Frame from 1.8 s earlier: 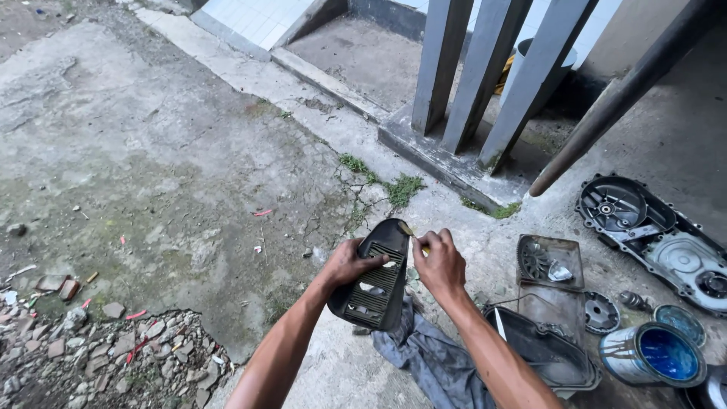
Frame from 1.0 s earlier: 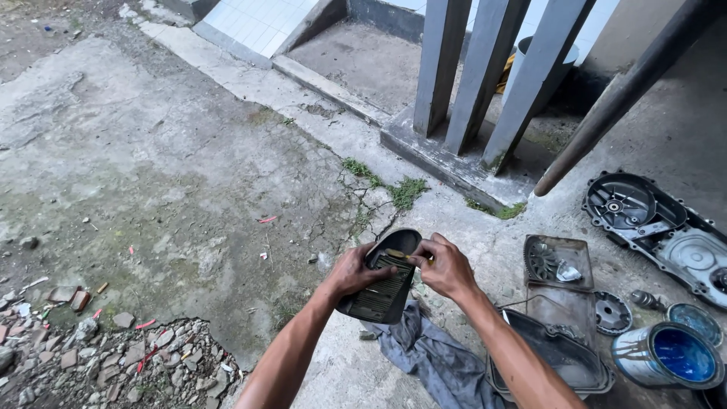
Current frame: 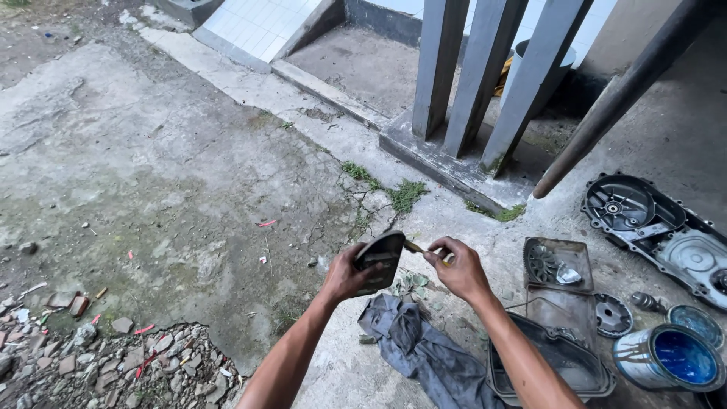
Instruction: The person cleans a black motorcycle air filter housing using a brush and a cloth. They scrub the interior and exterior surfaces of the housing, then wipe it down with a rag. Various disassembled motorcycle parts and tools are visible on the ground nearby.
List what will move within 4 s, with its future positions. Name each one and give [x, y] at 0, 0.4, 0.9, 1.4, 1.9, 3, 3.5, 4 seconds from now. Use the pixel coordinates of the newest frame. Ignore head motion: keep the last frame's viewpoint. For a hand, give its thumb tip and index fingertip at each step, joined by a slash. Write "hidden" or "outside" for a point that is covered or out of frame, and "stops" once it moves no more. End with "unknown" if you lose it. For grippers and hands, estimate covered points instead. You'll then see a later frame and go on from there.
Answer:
black air filter with pleated element: [378, 264] [385, 273] [382, 275] [386, 273] [385, 266] [369, 254] [388, 283] [389, 268]
small yellow-handled brush: [429, 254] [411, 264] [400, 266] [398, 267] [387, 264] [437, 252] [410, 267] [432, 259]
left hand: [386, 267]/[376, 253] [395, 275]/[388, 259] [389, 277]/[383, 260] [390, 278]/[392, 254] [386, 272]/[387, 252] [376, 263]/[367, 245] [396, 276]/[392, 267] [390, 279]/[389, 265]
right hand: [428, 258]/[429, 254] [404, 264]/[406, 262] [395, 268]/[396, 265] [394, 269]/[395, 265] [388, 264]/[390, 261] [435, 256]/[437, 254] [402, 270]/[401, 267] [426, 259]/[420, 261]

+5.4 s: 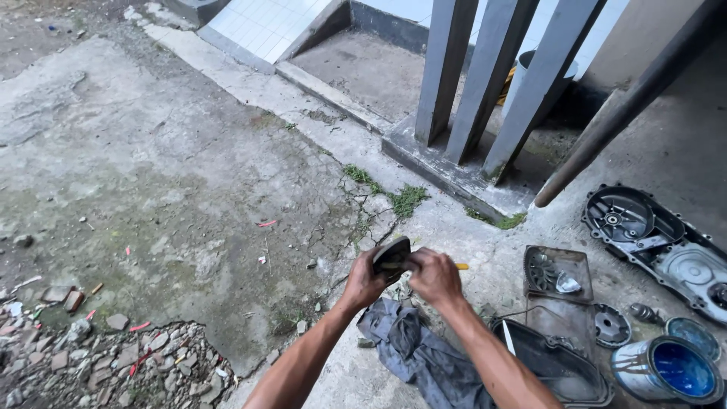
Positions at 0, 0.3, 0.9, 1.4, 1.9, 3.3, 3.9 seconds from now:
black air filter with pleated element: [391, 260] [388, 256] [384, 248] [385, 268] [384, 267] [373, 324] [375, 321]
small yellow-handled brush: [425, 266] [417, 268] [401, 271] [404, 254] [424, 250] [424, 267] [420, 276]
left hand: [388, 276]/[391, 249] [384, 271]/[384, 247] [388, 266]/[386, 243] [391, 265]/[388, 256] [389, 263]/[382, 258] [388, 297]/[385, 278] [381, 291]/[382, 278]
right hand: [415, 268]/[408, 268] [410, 270]/[402, 271] [396, 274]/[394, 276] [407, 258]/[407, 259] [426, 255]/[424, 254] [415, 265]/[416, 265] [413, 270]/[412, 272]

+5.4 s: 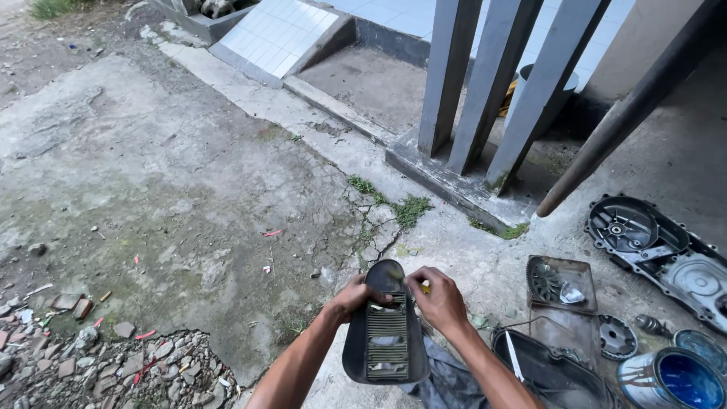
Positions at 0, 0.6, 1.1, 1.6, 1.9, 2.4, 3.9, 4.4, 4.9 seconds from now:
black air filter with pleated element: [385, 326] [364, 338] [368, 332] [365, 333] [366, 336] [363, 333] [371, 266] [366, 262] [370, 259]
small yellow-handled brush: [418, 285] [416, 300] [416, 286] [415, 291] [416, 290] [410, 302] [428, 315] [427, 299] [412, 322]
left hand: [387, 302]/[386, 287] [371, 307]/[381, 298] [376, 300]/[381, 288] [376, 302]/[376, 290] [376, 305]/[380, 289] [369, 289]/[368, 288] [372, 274]/[379, 275] [371, 268]/[376, 273] [371, 266]/[375, 271]
right hand: [412, 283]/[412, 284] [408, 300]/[413, 303] [411, 283]/[416, 288] [411, 285]/[416, 292] [412, 285]/[416, 291] [406, 299]/[411, 302] [412, 299]/[410, 299] [422, 304]/[424, 293] [408, 326]/[404, 316]

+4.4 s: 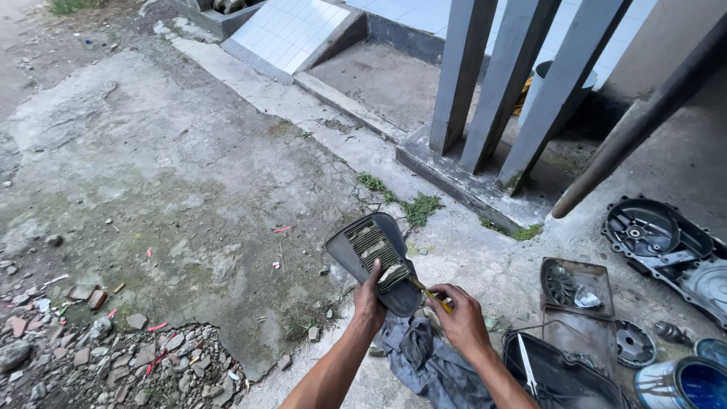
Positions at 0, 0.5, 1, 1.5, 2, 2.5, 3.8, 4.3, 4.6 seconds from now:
black air filter with pleated element: [374, 259] [378, 256] [364, 259] [363, 259] [361, 261] [361, 262] [371, 256] [400, 269] [413, 277]
small yellow-handled brush: [434, 298] [418, 320] [406, 318] [406, 313] [406, 302] [408, 306] [502, 297] [549, 361] [579, 370]
left hand: [378, 265]/[384, 270] [378, 263]/[383, 268] [356, 263]/[372, 266] [358, 263]/[368, 275] [356, 267]/[370, 274] [357, 266]/[369, 276] [366, 257]/[373, 269] [397, 267]/[396, 277] [415, 269]/[407, 285]
right hand: [429, 303]/[431, 291] [414, 324]/[410, 314] [403, 322]/[397, 310] [401, 315]/[398, 310] [408, 303]/[406, 300] [408, 306]/[403, 303] [500, 298]/[497, 292] [542, 369]/[541, 371] [573, 371]/[565, 377]

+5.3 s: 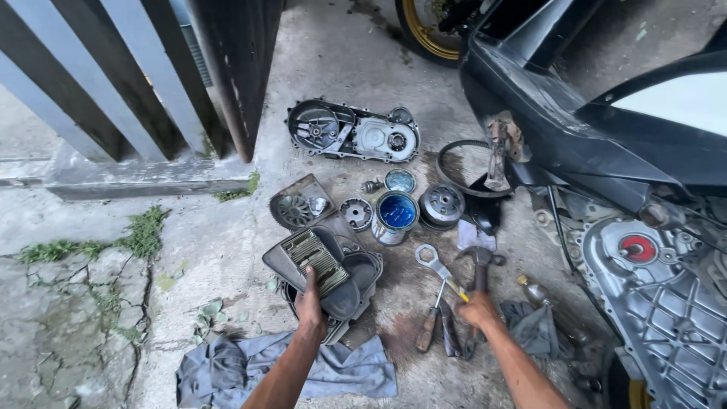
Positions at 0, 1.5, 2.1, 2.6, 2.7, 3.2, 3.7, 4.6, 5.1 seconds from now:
black air filter with pleated element: [312, 269] [50, 388] [48, 387] [51, 377] [50, 380] [63, 377] [66, 380] [53, 381] [72, 371]
small yellow-handled brush: [462, 295] [170, 370] [163, 365] [155, 378] [153, 371] [161, 383] [182, 357] [180, 339] [188, 321]
dark-handled metal scraper: [450, 329] hidden hidden hidden hidden hidden [165, 367] [153, 357] [178, 343]
left hand: [309, 265]/[309, 280] [43, 404]/[89, 383] [40, 400]/[83, 384] [45, 389]/[82, 379] [45, 392]/[83, 381] [60, 387]/[94, 377] [66, 389]/[97, 381] [70, 385]/[84, 374] [96, 367]/[90, 370]
right hand: [456, 311]/[461, 308] [161, 394]/[158, 392] [148, 391]/[154, 372] [151, 395]/[149, 386] [153, 388]/[145, 377] [160, 397]/[159, 393] [165, 379]/[151, 368] [153, 362]/[162, 351] [174, 352]/[181, 330]

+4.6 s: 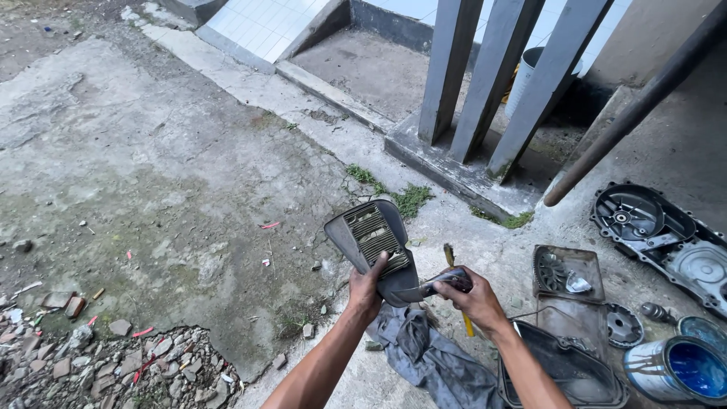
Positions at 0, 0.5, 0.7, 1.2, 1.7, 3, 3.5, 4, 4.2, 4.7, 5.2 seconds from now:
black air filter with pleated element: [374, 247] [383, 250] [383, 249] [378, 251] [377, 250] [377, 252] [380, 253] [378, 250] [380, 250] [386, 259] [387, 259]
small yellow-handled brush: [459, 290] [458, 281] [456, 282] [450, 279] [439, 283] [446, 278] [438, 284] [437, 285] [436, 286] [437, 280] [424, 290]
dark-handled metal scraper: [436, 285] [442, 289] [441, 291] [435, 286] [429, 294] [431, 287] [427, 294] [428, 297] [428, 298] [426, 291] [422, 301]
right hand: [436, 288]/[439, 286] [438, 292]/[446, 282] [436, 295]/[445, 283] [429, 288]/[438, 277] [423, 300]/[429, 290] [428, 289]/[434, 280] [421, 302]/[426, 287] [424, 301]/[428, 294] [422, 304]/[429, 298] [423, 297]/[427, 282] [415, 311]/[413, 293]

